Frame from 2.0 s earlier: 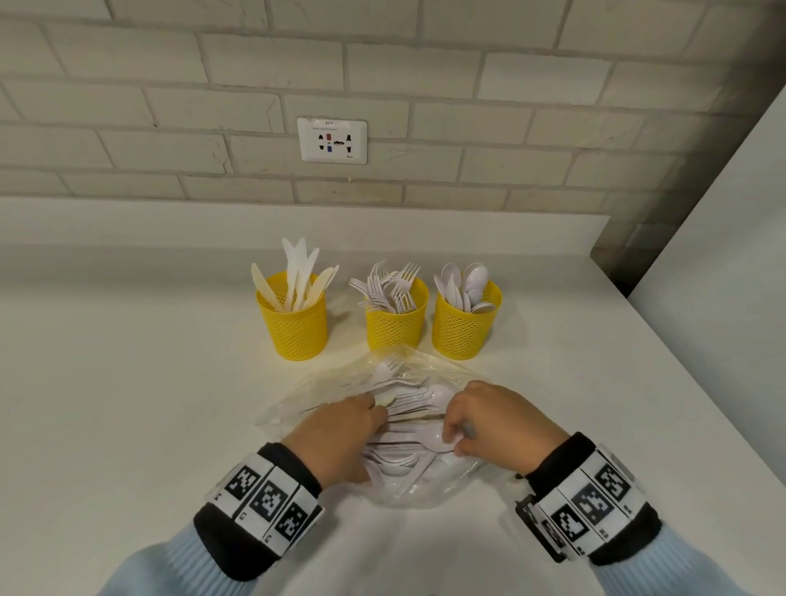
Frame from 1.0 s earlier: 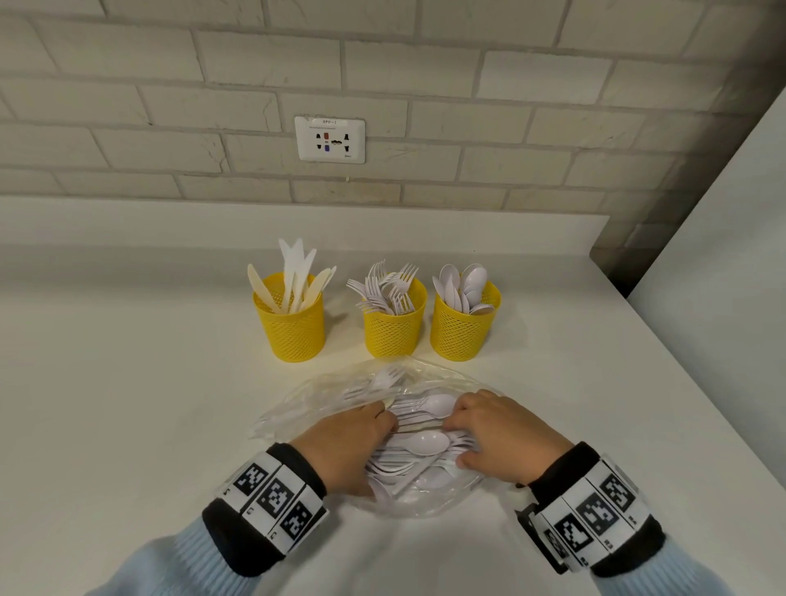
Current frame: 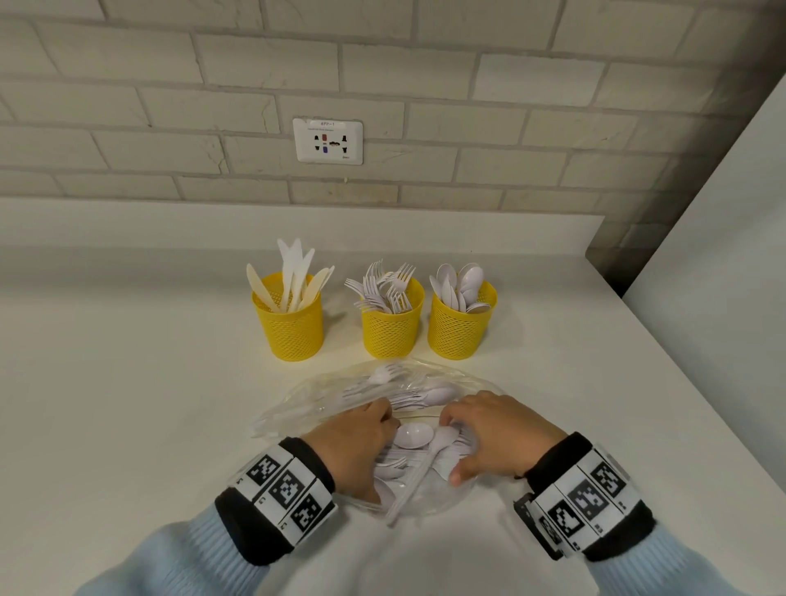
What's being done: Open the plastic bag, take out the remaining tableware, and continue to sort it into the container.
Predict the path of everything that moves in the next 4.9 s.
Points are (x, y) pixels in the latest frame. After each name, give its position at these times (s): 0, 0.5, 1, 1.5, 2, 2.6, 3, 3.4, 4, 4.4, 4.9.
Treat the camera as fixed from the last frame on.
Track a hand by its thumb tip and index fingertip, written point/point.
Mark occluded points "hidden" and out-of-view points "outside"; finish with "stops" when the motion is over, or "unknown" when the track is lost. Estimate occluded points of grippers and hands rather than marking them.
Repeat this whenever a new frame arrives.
clear plastic bag: (393, 435) (393, 433) (396, 436) (395, 435) (395, 432) (397, 434) (398, 435) (398, 436) (395, 434) (395, 440) (400, 452)
bunch of white plastic cutlery: (405, 457) (405, 454) (408, 456) (408, 456) (405, 454) (407, 460) (408, 461) (405, 455) (405, 458) (408, 458) (404, 430)
left hand: (385, 496)/(396, 430) (395, 494)/(397, 423) (385, 500)/(398, 416) (384, 512)/(404, 420) (382, 510)/(395, 414) (382, 502)/(391, 433) (383, 486)/(390, 439) (386, 498)/(387, 424) (392, 487)/(386, 443) (386, 489)/(390, 459) (385, 469)/(402, 425)
right hand: (446, 475)/(437, 421) (436, 449)/(428, 421) (466, 400)/(450, 398) (447, 457)/(465, 445) (433, 466)/(442, 404) (435, 468)/(442, 423) (438, 473)/(436, 426) (435, 481)/(434, 419) (450, 455)/(431, 417) (447, 460)/(436, 430) (466, 478)/(443, 431)

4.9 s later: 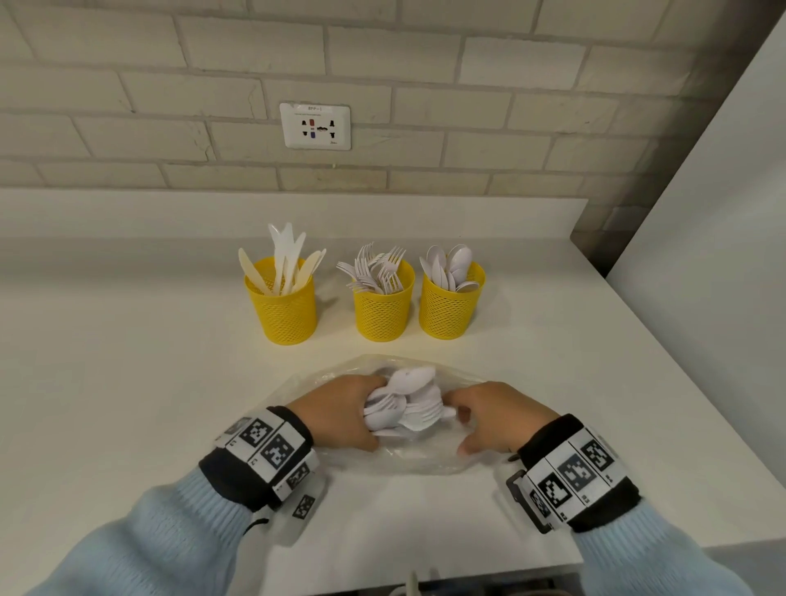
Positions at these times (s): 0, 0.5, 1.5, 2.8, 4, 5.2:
clear plastic bag: (395, 424) (401, 416) (390, 391) stops
bunch of white plastic cutlery: (398, 404) (374, 338) (359, 317) (354, 305) (336, 306) (319, 300)
white plastic fork: hidden hidden (377, 292) (372, 283) (389, 260) hidden
left hand: (381, 442)/(396, 400) (391, 374)/(383, 339) (399, 321)/(378, 306) (389, 308)/(374, 296) (370, 306)/(357, 297) (353, 292)/(344, 289)
right hand: (458, 448)/(436, 405) (431, 432)/(419, 386) (468, 236)/(466, 221) (462, 255)/(446, 248) (374, 224)/(378, 232) (330, 248)/(350, 272)

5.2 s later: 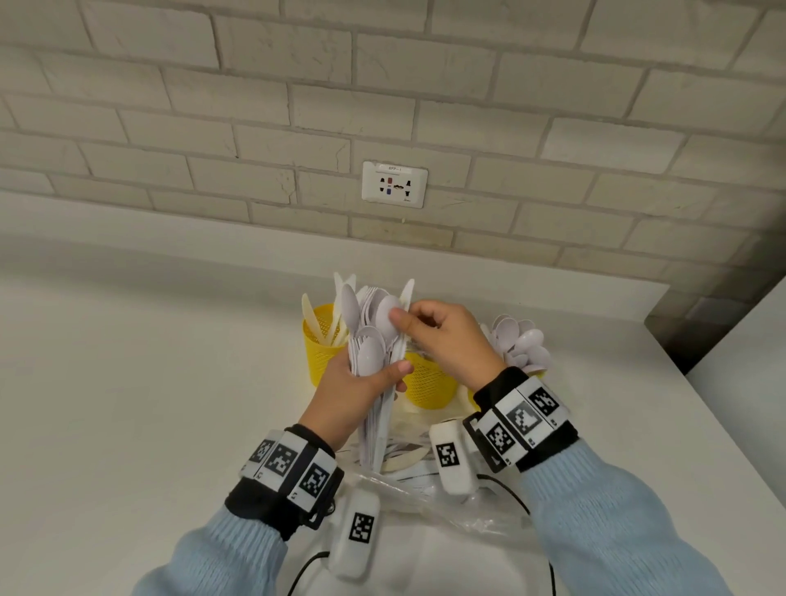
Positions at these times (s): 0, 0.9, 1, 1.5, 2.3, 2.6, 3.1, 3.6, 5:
bunch of white plastic cutlery: (372, 362) (339, 358) (326, 351) (296, 348) (342, 355) (371, 355) (398, 346) (402, 350) (276, 287)
white plastic knife: (399, 338) (378, 348) (379, 341) (347, 300) hidden hidden hidden hidden hidden
few white plastic spoons: hidden (366, 319) (348, 312) (311, 313) (368, 322) (426, 306) (577, 292) (505, 349) hidden
cream plastic knife: hidden hidden hidden hidden hidden hidden (417, 323) (422, 364) (331, 338)
few white plastic spoons: hidden hidden hidden hidden hidden hidden (403, 353) (407, 356) (282, 295)
left hand: (408, 361)/(399, 353) (371, 348)/(369, 340) (354, 342)/(354, 340) (324, 345)/(321, 344) (371, 362)/(364, 358) (406, 356)/(394, 356) (433, 353)/(419, 353) (442, 354)/(431, 357) (315, 281)/(309, 277)
right hand: (392, 313)/(409, 339) (372, 336)/(369, 324) (376, 325)/(371, 311) (340, 300)/(350, 278) (349, 324)/(353, 314) (416, 288)/(420, 282) (571, 257)/(585, 253) (498, 294)/(504, 280) (318, 348)/(306, 321)

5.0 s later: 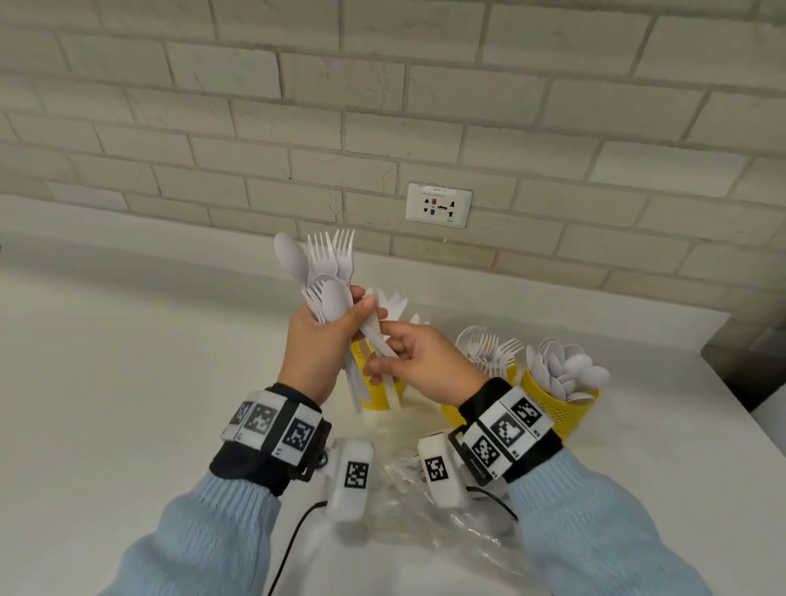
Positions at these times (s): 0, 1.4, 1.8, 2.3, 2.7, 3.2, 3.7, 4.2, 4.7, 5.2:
bunch of white plastic cutlery: (332, 305) (410, 354) (437, 365) (461, 373) (439, 360) (450, 364) (461, 364) hidden hidden hidden
few white plastic spoons: (340, 313) (421, 353) (473, 355) (515, 359) (635, 313) (561, 369) hidden hidden hidden hidden
bunch of white plastic forks: hidden hidden hidden hidden hidden hidden hidden (582, 275) (489, 351) (484, 360)
white plastic spoon: hidden hidden hidden hidden hidden hidden hidden (434, 342) (414, 308) (464, 268)
left hand: (369, 300)/(363, 296) (440, 367)/(438, 359) (477, 372)/(470, 372) (496, 381)/(494, 381) (473, 365)/(464, 376) (488, 376)/(474, 385) (469, 394)/(478, 390) (450, 360)/(464, 380) (423, 329)/(440, 314) (446, 279)/(455, 250)
right hand: (367, 365)/(356, 338) (412, 356)/(422, 347) (467, 352)/(466, 347) (505, 338)/(507, 346) (633, 280)/(648, 275) (535, 330)/(538, 318) (452, 356)/(451, 359) (557, 260)/(568, 257) (480, 334)/(495, 293) (490, 331)/(489, 312)

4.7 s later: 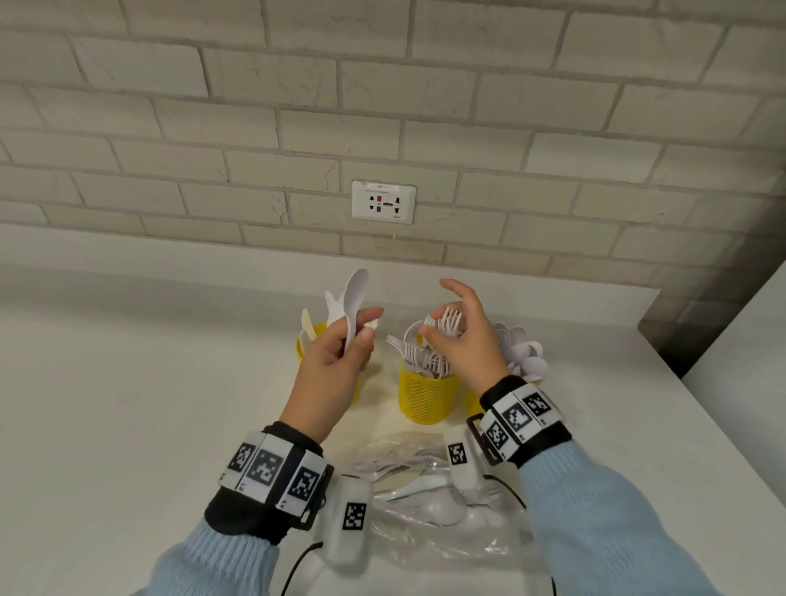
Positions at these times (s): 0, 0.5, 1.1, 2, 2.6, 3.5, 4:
clear plastic bag: (432, 501) (432, 501) (432, 501) (432, 501) (427, 486) (426, 486) (429, 494)
white plastic spoon: (352, 307) (397, 264) (517, 288) (532, 360) hidden hidden hidden
left hand: (365, 327)/(381, 311) (382, 275)/(387, 245) (520, 290)/(528, 261) (480, 428)/(455, 439) (400, 520)/(367, 443) (390, 521)/(376, 440) (389, 543)/(395, 460)
right hand: (426, 328)/(437, 286) (435, 324)/(434, 305) (497, 395)/(511, 324) (520, 369)/(534, 322) (494, 499)/(491, 473) (469, 517)/(477, 469) (480, 519)/(472, 466)

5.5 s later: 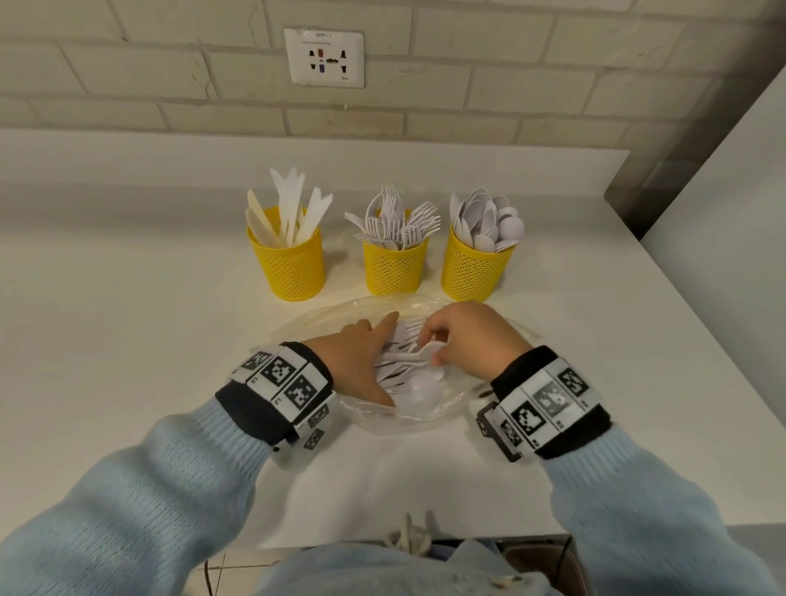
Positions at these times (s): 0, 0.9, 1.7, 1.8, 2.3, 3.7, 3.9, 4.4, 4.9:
clear plastic bag: (403, 365) (403, 365) (412, 356) (410, 355) (402, 344) (404, 351) stops
bunch of plastic forks, knives and spoons: (408, 360) (414, 363) (391, 292) (373, 265) (233, 180) (343, 269) (347, 267) stops
pair of white plastic spoons: hidden hidden hidden hidden hidden (393, 227) (413, 203) (504, 164) (465, 223)
left hand: (398, 405)/(398, 310) (390, 400)/(392, 358) (400, 331)/(396, 279) (393, 309)/(378, 259) (289, 183)/(281, 182) (385, 294)/(381, 265) (385, 297)/(384, 278) (384, 285)/(381, 270) (382, 280)/(380, 262)
right hand: (434, 362)/(417, 340) (454, 372)/(451, 347) (456, 374)/(459, 306) (461, 366)/(459, 307) (466, 348)/(454, 314) (383, 206)/(387, 194) (417, 183)/(418, 166) (505, 147)/(521, 114) (479, 208)/(454, 195)

